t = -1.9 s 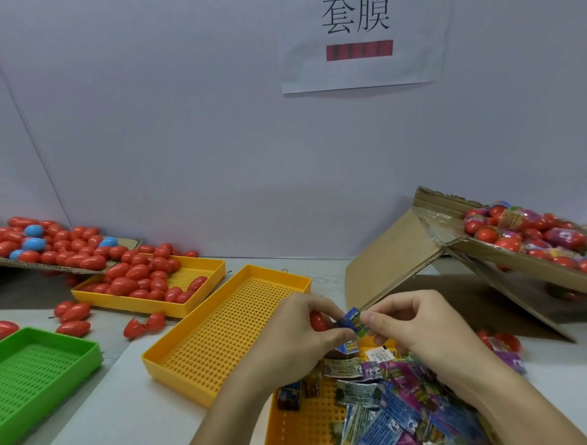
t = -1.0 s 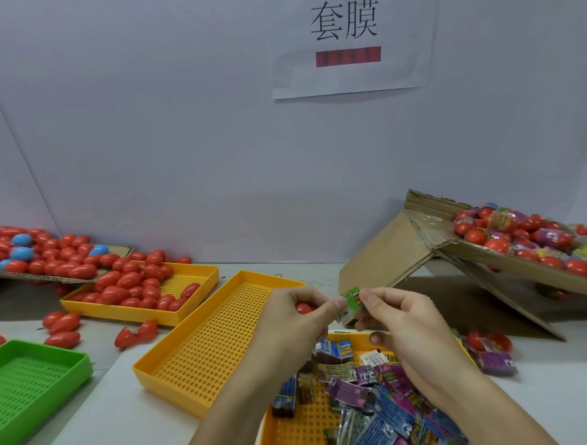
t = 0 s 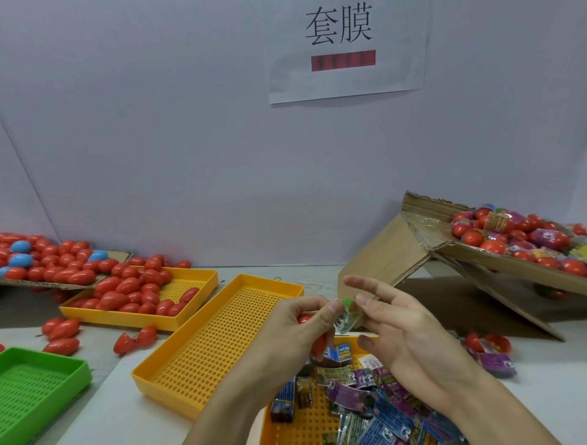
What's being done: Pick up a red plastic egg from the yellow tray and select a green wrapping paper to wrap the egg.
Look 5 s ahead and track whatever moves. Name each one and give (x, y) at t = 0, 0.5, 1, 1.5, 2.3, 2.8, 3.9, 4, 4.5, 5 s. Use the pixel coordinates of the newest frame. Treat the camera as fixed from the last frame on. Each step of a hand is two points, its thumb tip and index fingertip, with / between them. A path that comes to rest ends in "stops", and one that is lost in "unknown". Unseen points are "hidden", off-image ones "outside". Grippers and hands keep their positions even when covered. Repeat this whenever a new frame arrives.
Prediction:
red plastic egg: (305, 320) (305, 317) (298, 314) (301, 319) (313, 324) (307, 308) (319, 304) (321, 303) (327, 310) (325, 313)
green wrapper sleeve: (348, 316) (346, 313) (337, 308) (332, 309) (359, 297) (360, 299) (357, 299) (355, 300) (346, 300) (341, 302)
left hand: (346, 300)/(347, 332) (353, 315)/(352, 297) (328, 294)/(335, 303) (326, 301)/(334, 311) (318, 299)/(328, 300) (303, 276)/(320, 296) (321, 294)/(328, 298) (321, 294)/(327, 299) (329, 293)/(338, 305) (333, 293)/(343, 304)
right hand: (354, 305)/(337, 282) (349, 296)/(348, 276) (342, 301)/(342, 291) (346, 308)/(330, 307) (362, 296)/(356, 296) (366, 298)/(361, 294) (362, 297)/(359, 291) (361, 294)/(358, 289) (355, 298)/(351, 291) (348, 302)/(340, 295)

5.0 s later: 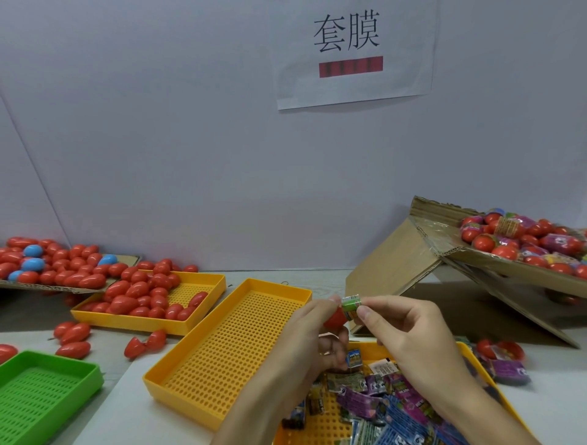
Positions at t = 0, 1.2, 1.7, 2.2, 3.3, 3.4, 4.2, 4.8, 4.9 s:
red plastic egg: (336, 318) (350, 314) (350, 315) (340, 308) (349, 310) (350, 310) (347, 318) (349, 304) (349, 304)
green wrapper sleeve: (351, 307) (366, 312) (362, 313) (349, 299) (340, 306) (342, 307) (348, 317) (348, 300) (349, 299)
left hand: (344, 299)/(353, 309) (358, 312)/(363, 297) (366, 316)/(368, 298) (349, 303)/(358, 295) (357, 302)/(370, 311) (356, 301)/(370, 312) (349, 296)/(374, 318) (341, 297)/(365, 305) (342, 291)/(365, 307)
right hand: (359, 308)/(351, 301) (370, 295)/(364, 297) (365, 300)/(361, 303) (343, 323)/(350, 290) (339, 334)/(342, 292) (339, 332)/(343, 289) (341, 338)/(340, 299) (342, 323)/(345, 280) (343, 322)/(345, 279)

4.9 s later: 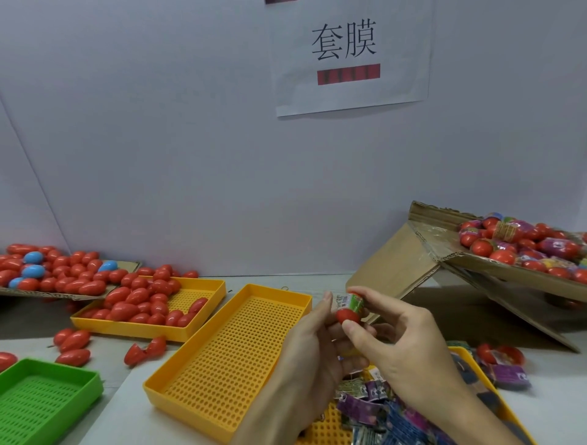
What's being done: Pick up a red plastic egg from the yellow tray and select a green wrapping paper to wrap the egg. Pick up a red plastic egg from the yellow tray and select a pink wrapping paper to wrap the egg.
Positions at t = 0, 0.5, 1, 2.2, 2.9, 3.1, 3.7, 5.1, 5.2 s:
red plastic egg: (349, 309) (307, 320) (462, 224) stops
green wrapper sleeve: (349, 305) (302, 312) (456, 225) stops
red plastic egg: (198, 306) (198, 306) (198, 306) hidden (344, 290) (306, 316) (333, 327) (364, 296) (363, 293)
left hand: (341, 297)/(365, 313) (331, 310)/(323, 313) (439, 199)/(422, 203) (206, 264)/(203, 284) (351, 281)/(357, 274) (319, 301)/(328, 310) (329, 296)/(343, 334) (375, 312)/(360, 290) (372, 308)/(361, 289)
right hand: (343, 328)/(345, 285) (351, 318)/(355, 286) (352, 324)/(348, 304) (355, 333)/(341, 334) (336, 392)/(335, 394) (331, 407)/(331, 399) (325, 338)/(329, 313) (375, 295)/(344, 294) (376, 293)/(345, 292)

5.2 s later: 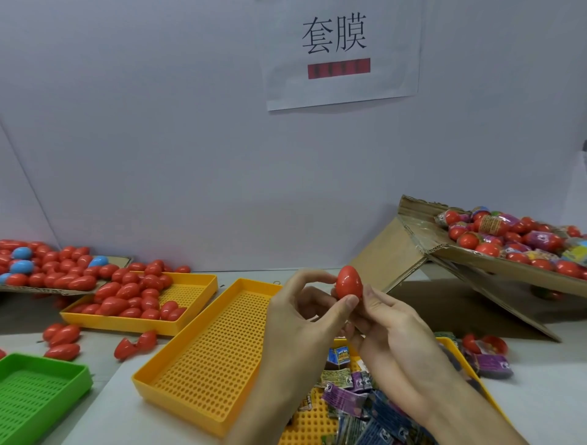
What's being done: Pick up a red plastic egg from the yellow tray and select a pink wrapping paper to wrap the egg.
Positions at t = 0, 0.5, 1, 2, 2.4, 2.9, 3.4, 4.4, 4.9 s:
red plastic egg: (349, 284) (337, 289) (326, 289) (285, 291) (300, 296) (307, 322) (315, 340) (299, 314) (296, 313)
pink wrapper sleeve: (344, 399) (344, 399) (344, 399) hidden hidden (354, 337) (354, 332) (335, 308) (335, 313)
blue wrapper sleeve: hidden hidden hidden hidden (347, 344) (340, 346) (334, 358) (333, 380) (333, 380)
left hand: (357, 298)/(346, 280) (334, 282)/(344, 291) (321, 288)/(341, 296) (285, 287)/(293, 287) (301, 288)/(303, 291) (349, 324)/(335, 334) (344, 366)/(337, 350) (351, 313)/(335, 326) (334, 304)/(335, 307)
right hand: (362, 285)/(332, 284) (352, 292)/(341, 278) (341, 296)/(337, 281) (323, 362)/(325, 377) (345, 318)/(341, 330) (340, 319)/(338, 327) (355, 307)/(350, 308) (343, 309)/(333, 313) (340, 318)/(332, 321)

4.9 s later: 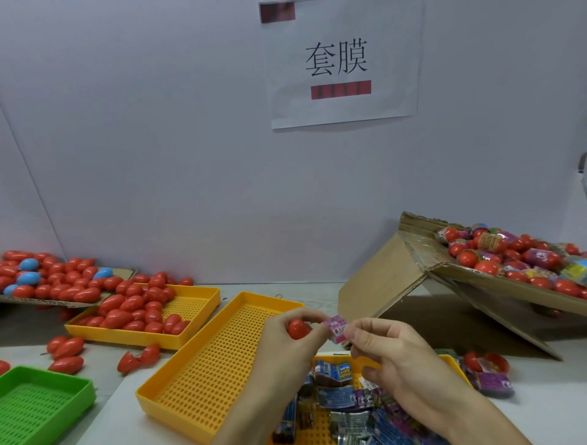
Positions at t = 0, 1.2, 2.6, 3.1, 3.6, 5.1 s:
red plastic egg: (299, 329) (306, 330) (300, 327) (298, 330) (306, 333) (335, 325)
pink wrapper sleeve: (338, 329) (332, 327) (337, 331) (333, 331) (345, 329) (348, 316)
left hand: (337, 321)/(337, 324) (336, 320)/(337, 332) (335, 315)/(336, 312) (335, 315)/(334, 320) (347, 322)/(344, 323) (345, 321)/(338, 311)
right hand: (342, 336)/(334, 338) (344, 323)/(334, 318) (346, 322)/(334, 321) (341, 327)/(327, 323) (349, 324)/(337, 322) (354, 317)/(350, 311)

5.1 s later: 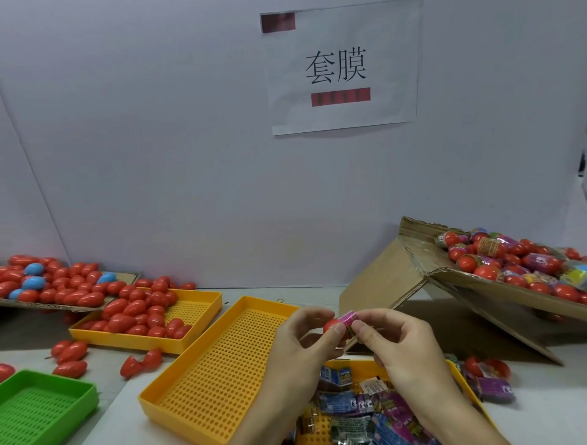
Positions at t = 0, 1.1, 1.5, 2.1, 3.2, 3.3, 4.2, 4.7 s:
pink wrapper sleeve: (348, 321) (345, 333) (343, 327) (338, 317) (341, 326) (340, 327) (339, 326) (337, 321)
left hand: (345, 326)/(338, 316) (357, 349)/(338, 328) (356, 339)/(350, 322) (351, 328)/(342, 317) (341, 314)/(354, 320) (340, 314)/(353, 322) (338, 311)/(356, 324) (326, 307)/(350, 320)
right hand: (354, 322)/(350, 316) (346, 324)/(342, 324) (343, 329)/(342, 321) (321, 347)/(335, 309) (329, 346)/(331, 311) (328, 348)/(330, 313) (327, 349)/(333, 303) (324, 340)/(340, 290)

